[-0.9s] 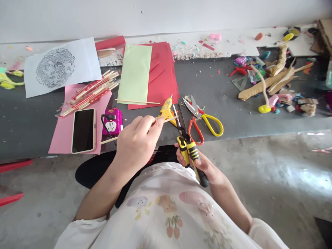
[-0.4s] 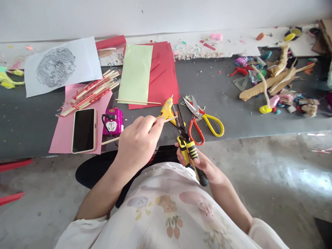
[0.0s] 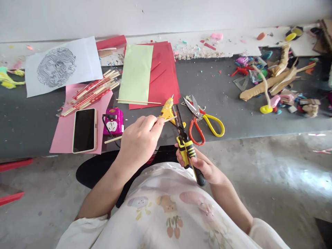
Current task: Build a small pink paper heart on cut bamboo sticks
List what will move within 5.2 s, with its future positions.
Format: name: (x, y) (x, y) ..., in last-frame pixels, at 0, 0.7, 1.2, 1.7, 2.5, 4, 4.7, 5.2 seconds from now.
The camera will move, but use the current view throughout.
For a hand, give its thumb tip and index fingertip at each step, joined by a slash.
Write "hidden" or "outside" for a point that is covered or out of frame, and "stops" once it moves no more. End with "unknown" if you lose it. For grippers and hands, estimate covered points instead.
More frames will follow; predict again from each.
yellow and black pliers: (186, 144) (185, 127) (185, 129) (183, 128) (174, 139) hidden (186, 140) (182, 142)
bamboo stick: (141, 129) (157, 95) (155, 95) (150, 95) (146, 118) (145, 110) (145, 122) (141, 125)
left hand: (157, 124)/(162, 122) (189, 160)/(175, 131) (188, 165)/(176, 138) (186, 162)/(175, 139) (161, 138)/(163, 137) (156, 108)/(157, 110) (157, 118)/(161, 115) (154, 122)/(160, 117)
right hand: (190, 157)/(177, 148) (181, 137)/(176, 128) (182, 139)/(176, 129) (180, 137)/(172, 129) (165, 156)/(173, 138) unknown

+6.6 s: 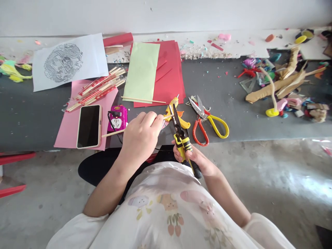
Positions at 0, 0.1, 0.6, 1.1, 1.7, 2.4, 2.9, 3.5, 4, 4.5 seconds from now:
yellow and black pliers: (183, 140) (182, 140) (186, 130) (188, 126) (188, 126) (176, 136) (177, 130) (184, 130) (189, 137) (188, 139)
bamboo stick: (138, 126) (138, 127) (156, 100) (158, 90) (156, 91) (151, 113) (151, 113) (152, 115) (147, 118) (143, 123)
left hand: (157, 122)/(161, 120) (157, 122)/(161, 120) (185, 152)/(176, 134) (190, 162)/(176, 134) (190, 161)/(177, 138) (169, 138)/(167, 146) (176, 140)/(176, 153) (166, 115)/(164, 115) (164, 119)/(162, 118) (159, 122)/(160, 119)
right hand: (186, 151)/(174, 144) (185, 150)/(173, 143) (182, 136)/(177, 131) (183, 134)/(179, 126) (183, 134)/(178, 126) (181, 141)/(177, 134) (180, 137)/(179, 131) (180, 140)/(178, 137) (202, 149)/(179, 140) (196, 161)/(176, 142)

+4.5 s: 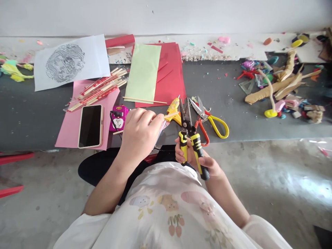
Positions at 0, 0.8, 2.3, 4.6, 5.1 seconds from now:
yellow and black pliers: (190, 138) (185, 140) (191, 124) (193, 127) (191, 127)
bamboo stick: (146, 123) (142, 124) (165, 91) (162, 91) (158, 91)
left hand: (162, 122)/(163, 119) (158, 121)/(161, 118) (193, 158)/(182, 132) (197, 170)/(190, 152) (196, 167)/(186, 156)
right hand: (198, 160)/(178, 142) (189, 159)/(174, 142) (187, 132)/(183, 126) (189, 139)/(184, 127) (189, 139)/(182, 132)

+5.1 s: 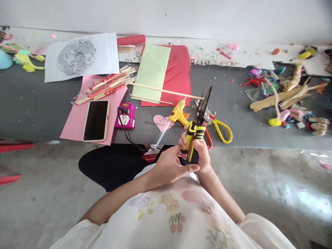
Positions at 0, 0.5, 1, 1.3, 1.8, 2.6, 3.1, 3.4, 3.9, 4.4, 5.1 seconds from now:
yellow and black pliers: (197, 129) (196, 129) (189, 140) (187, 138) (185, 132) (196, 132) (198, 139) (199, 144) (197, 146) (196, 145) (193, 144)
bamboo stick: (166, 91) (165, 101) (153, 118) (157, 112) (157, 110) (157, 110) (157, 122) (158, 119) (155, 124) (152, 126) (150, 128)
left hand: (199, 168)/(188, 157) (181, 140)/(176, 138) (166, 118)/(167, 115) (169, 119)/(169, 113) (193, 153)/(181, 160) (175, 134)/(173, 137) (174, 123)/(171, 124) (175, 116)/(177, 116) (178, 118)/(183, 117) (176, 120)/(181, 121) (175, 120)/(178, 122)
right hand: (194, 139)/(187, 133) (192, 138)/(187, 131) (197, 148)/(180, 139) (187, 142)/(181, 135) (181, 138)/(180, 135) (188, 139)/(186, 135) unknown

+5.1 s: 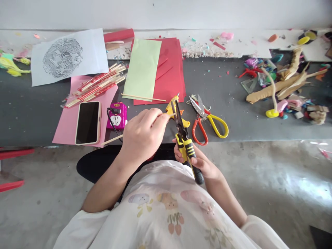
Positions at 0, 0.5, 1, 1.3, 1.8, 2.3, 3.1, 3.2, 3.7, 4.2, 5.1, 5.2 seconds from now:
yellow and black pliers: (185, 142) (184, 144) (184, 144) (184, 143) (184, 135) (182, 122) (182, 126) (182, 126) (183, 131) (187, 138) (191, 124) (189, 123)
bamboo stick: (139, 129) (137, 130) (137, 130) (137, 130) (148, 108) (157, 89) (153, 91) (152, 92) (148, 107) (148, 118) (166, 87) (163, 89)
left hand: (164, 119)/(168, 120) (163, 118)/(165, 121) (162, 119)/(166, 121) (163, 120)/(166, 122) (179, 143)/(167, 142) (183, 153)/(173, 135) (182, 155)/(174, 139) (182, 155)/(174, 140) (164, 125)/(157, 107) (159, 117)/(162, 113) unknown
right hand: (189, 159)/(174, 142) (188, 160)/(174, 143) (189, 159)/(174, 143) (189, 158)/(174, 143) (184, 143)/(175, 134) (178, 130)/(174, 124) (172, 136)/(174, 126) (171, 137)/(174, 127) (175, 145)/(176, 129) (179, 157)/(178, 136) (181, 134)/(183, 125) (180, 135)/(181, 125)

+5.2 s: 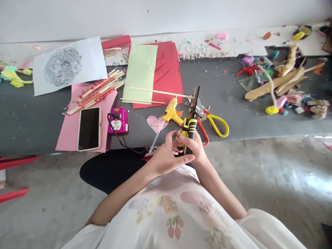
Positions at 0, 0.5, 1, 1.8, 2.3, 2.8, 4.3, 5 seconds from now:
yellow and black pliers: (189, 124) (182, 126) (178, 136) (188, 135) (194, 134) (191, 140) (187, 142) (188, 131)
bamboo stick: (162, 92) (156, 102) (148, 118) (147, 97) (157, 103) (151, 119) (143, 125) (155, 103)
left hand: (194, 158)/(179, 133) (188, 156)/(177, 149) (192, 161)/(183, 167) (156, 94)/(157, 95) (166, 97)/(167, 99) (166, 116)/(170, 113) (161, 121)/(167, 118) (192, 157)/(177, 131)
right hand: (180, 137)/(181, 127) (178, 135)/(180, 130) (175, 145)/(176, 144) unknown

